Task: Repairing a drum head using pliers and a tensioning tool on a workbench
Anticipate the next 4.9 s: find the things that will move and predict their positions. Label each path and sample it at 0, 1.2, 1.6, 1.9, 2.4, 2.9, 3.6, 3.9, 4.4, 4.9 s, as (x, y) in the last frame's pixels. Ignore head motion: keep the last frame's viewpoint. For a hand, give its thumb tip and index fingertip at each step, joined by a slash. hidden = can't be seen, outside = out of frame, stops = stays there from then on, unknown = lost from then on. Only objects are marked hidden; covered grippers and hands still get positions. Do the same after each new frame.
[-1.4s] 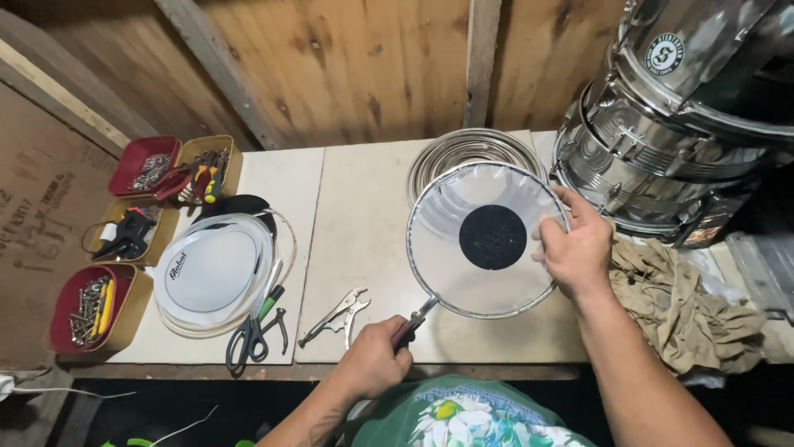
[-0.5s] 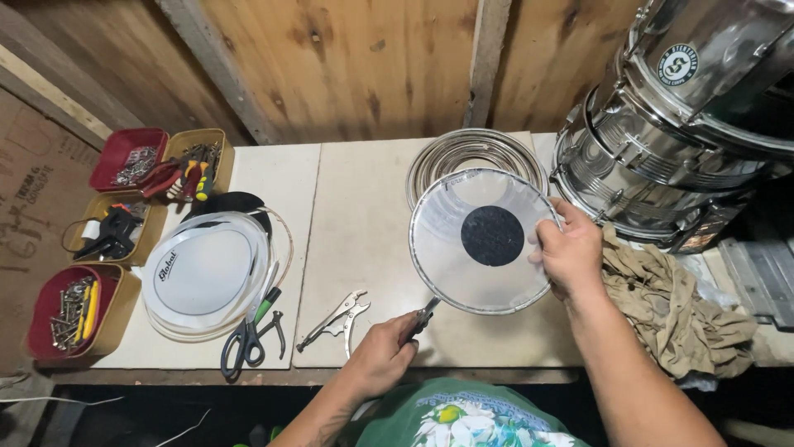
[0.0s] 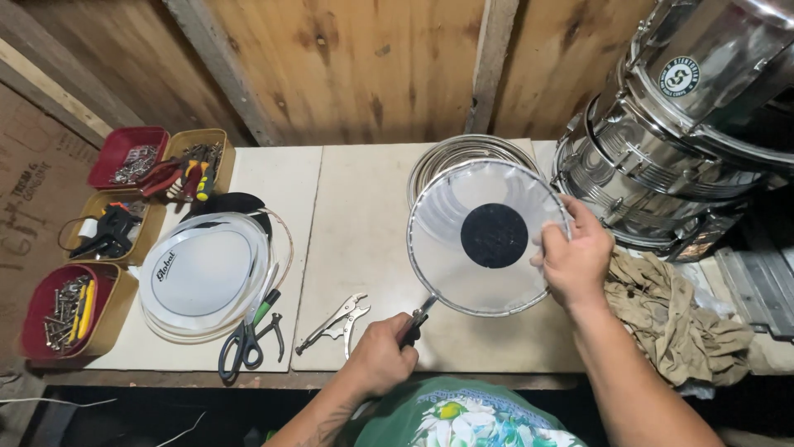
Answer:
clear drum head with black center dot: (490, 237) (492, 234) (493, 228) (491, 229) (489, 225) (483, 222) (480, 222) (483, 215) stops
red-handled slip-joint pliers: (414, 324) (420, 322) (417, 313) (424, 313) (415, 313) (420, 308) stops
left hand: (405, 349)/(411, 343) (414, 343)/(417, 339) (406, 334)/(405, 334) (413, 335)/(423, 327) (410, 339)/(409, 336) (412, 327)/(421, 319) (419, 324)/(424, 321) (415, 328)/(419, 325) (416, 325)/(421, 319) (418, 325)/(424, 321)
right hand: (549, 225)/(556, 197) (551, 228)/(559, 202) (554, 229)/(567, 202) (549, 228)/(562, 203) (550, 227)/(564, 200) (540, 219)/(553, 197) stops

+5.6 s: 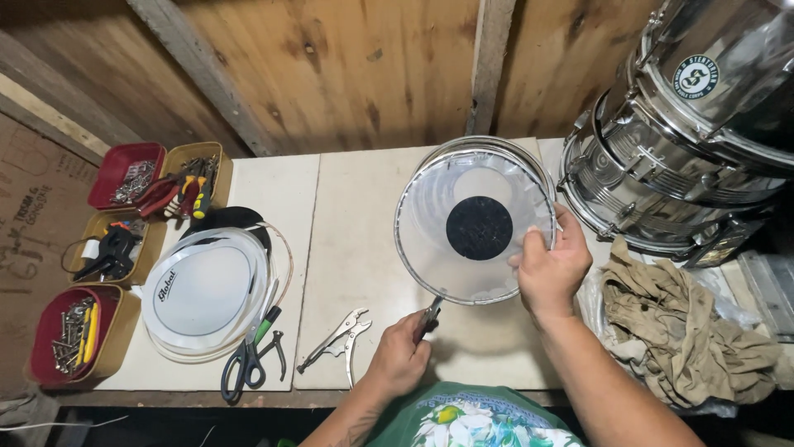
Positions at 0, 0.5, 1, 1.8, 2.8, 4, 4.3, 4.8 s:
red-handled slip-joint pliers: (428, 322) (425, 320) (430, 317) (431, 315) (432, 317) (436, 324) (435, 328) (442, 329)
left hand: (419, 344)/(433, 321) (419, 343)/(424, 340) (422, 339)/(426, 335) (423, 337)/(436, 320) (425, 339)/(436, 330) (428, 347)/(439, 337) (430, 352)/(437, 347) (432, 356)/(441, 324)

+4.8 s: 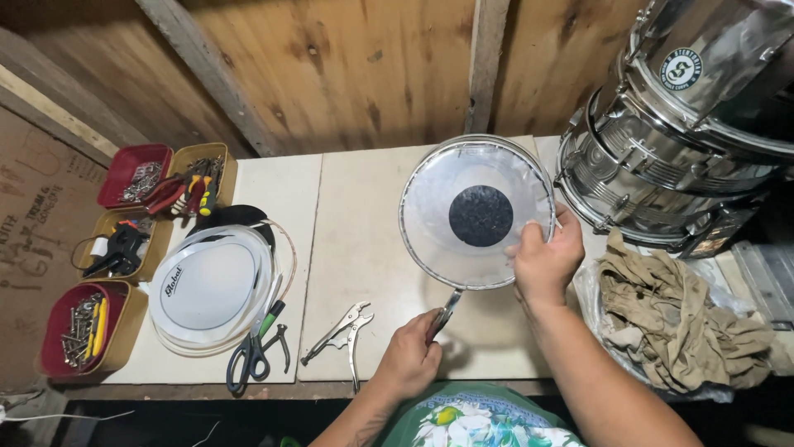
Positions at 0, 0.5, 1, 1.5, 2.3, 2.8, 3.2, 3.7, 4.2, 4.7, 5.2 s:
clear drum head with black center dot: (478, 216) (471, 222) (464, 228) (461, 230) (487, 207) (487, 203) (477, 206) (476, 202) (472, 197) (473, 235) (457, 269)
red-handled slip-joint pliers: (442, 318) (442, 321) (444, 326) (438, 327) (443, 315) (450, 311) (453, 310) (448, 305) (445, 298) (422, 404) (415, 418)
left hand: (432, 344)/(441, 313) (432, 338)/(434, 311) (435, 337)/(443, 300) (438, 335)/(434, 301) (437, 339)/(446, 310) (446, 340)/(458, 325) (449, 337)/(463, 321) (443, 334)/(454, 329) (442, 326)/(446, 326) (415, 429)/(416, 415) (411, 425)/(411, 397)
right hand: (533, 225)/(546, 207) (534, 232)/(548, 213) (529, 235)/(543, 215) (523, 237)/(534, 219) (549, 223)/(571, 205) (546, 219)/(570, 202) (537, 220)/(561, 202) (534, 215)/(557, 199) (529, 211)/(551, 194) (527, 247)/(540, 229) (517, 269)/(527, 250)

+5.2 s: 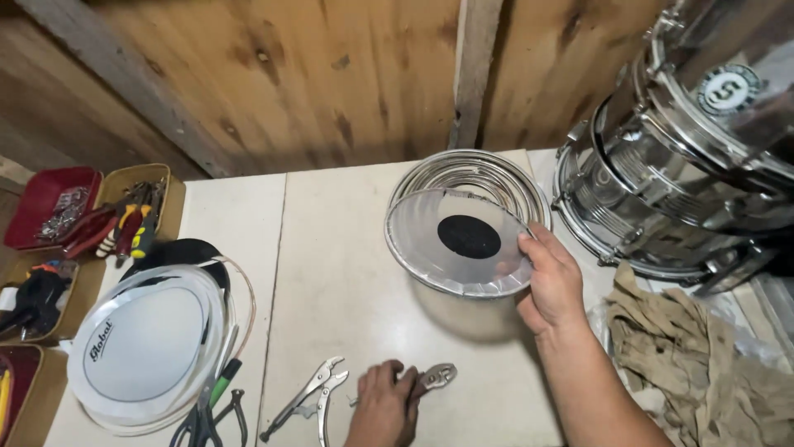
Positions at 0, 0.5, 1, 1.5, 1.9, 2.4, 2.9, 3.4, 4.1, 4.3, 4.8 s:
clear drum head with black center dot: (463, 242) (462, 263) (480, 291) (498, 297) (511, 302) (542, 305) (540, 307) (533, 291) (540, 302) stops
red-handled slip-joint pliers: (419, 385) (409, 311) (409, 311) (409, 311) (409, 311) (409, 311) (450, 275) (432, 269) (454, 309) (459, 309) (461, 311)
left hand: (413, 401)/(414, 374) (408, 318)/(389, 301) (410, 309)/(416, 310) (418, 319)/(433, 313) (431, 330)/(439, 317) (379, 320)/(337, 280) (416, 303)/(412, 283) (432, 325)/(430, 326) (451, 392)/(487, 366) (454, 395)/(477, 377) (447, 403)/(464, 385)
right hand: (520, 239)/(529, 226) (518, 259)/(528, 239) (539, 295)/(537, 272) (553, 290)/(541, 277) (568, 290)/(567, 267) (589, 291)/(589, 282) (595, 287)/(583, 285) (575, 312)/(585, 294) (562, 322)/(569, 287) (566, 314)/(566, 282) (568, 311)/(558, 280)

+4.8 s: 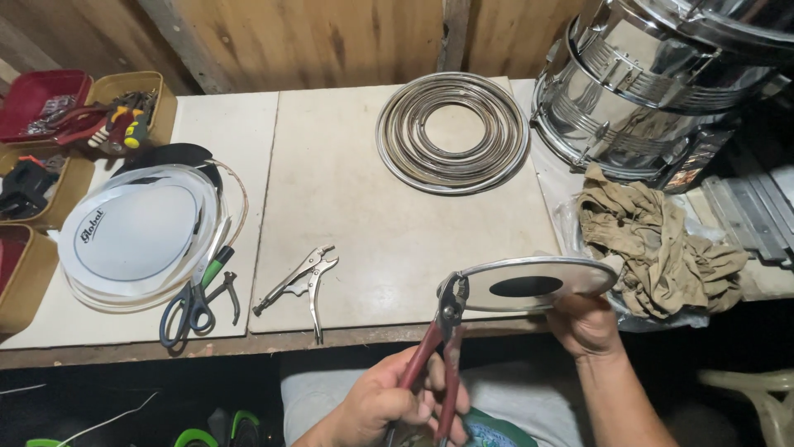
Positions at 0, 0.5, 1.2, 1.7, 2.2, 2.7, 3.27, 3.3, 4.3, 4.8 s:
clear drum head with black center dot: (526, 284) (535, 294) (544, 308) (540, 307) (524, 285) (526, 267) (503, 275) (502, 276) (449, 281) (448, 279)
red-handled slip-joint pliers: (440, 345) (443, 360) (447, 377) (449, 384) (446, 368) (381, 327) (358, 250) (359, 250) (354, 227) (354, 227)
left hand: (423, 418)/(441, 392) (403, 433)/(417, 399) outside/(462, 428) outside/(470, 429) (428, 420)/(468, 387) (387, 353)/(388, 337) (369, 287)/(353, 260) (375, 287)/(360, 263) (396, 285)/(412, 272) (394, 274)/(410, 279)
right hand: (553, 295)/(541, 260) (564, 302)/(554, 275) (561, 308)/(568, 311) (557, 307)/(556, 307) (551, 295)/(561, 280) (560, 278)/(565, 270) (542, 273)/(541, 265) (541, 274)/(539, 266) (473, 337)/(452, 306) (495, 309)/(487, 287)

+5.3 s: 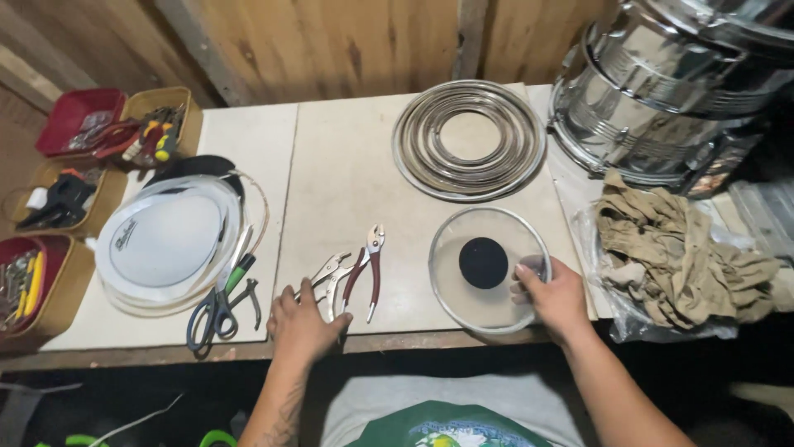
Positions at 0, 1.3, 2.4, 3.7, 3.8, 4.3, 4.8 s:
clear drum head with black center dot: (489, 268) (480, 269) (466, 261) stops
silver locking pliers: (328, 276) (382, 258) (449, 289) (475, 281) (476, 281) (470, 284) (422, 329)
left hand: (347, 315)/(304, 280) (382, 273)/(385, 274) (434, 310)/(423, 327) (442, 329)/(461, 358) (444, 329)/(461, 354) (444, 346)/(443, 345) (443, 387)/(425, 320)
right hand: (507, 272)/(513, 271) (525, 280)/(526, 266) (440, 296)/(437, 294) (486, 266)/(479, 258) (486, 264)/(479, 258) (478, 269)/(471, 263) (431, 324)/(427, 315)

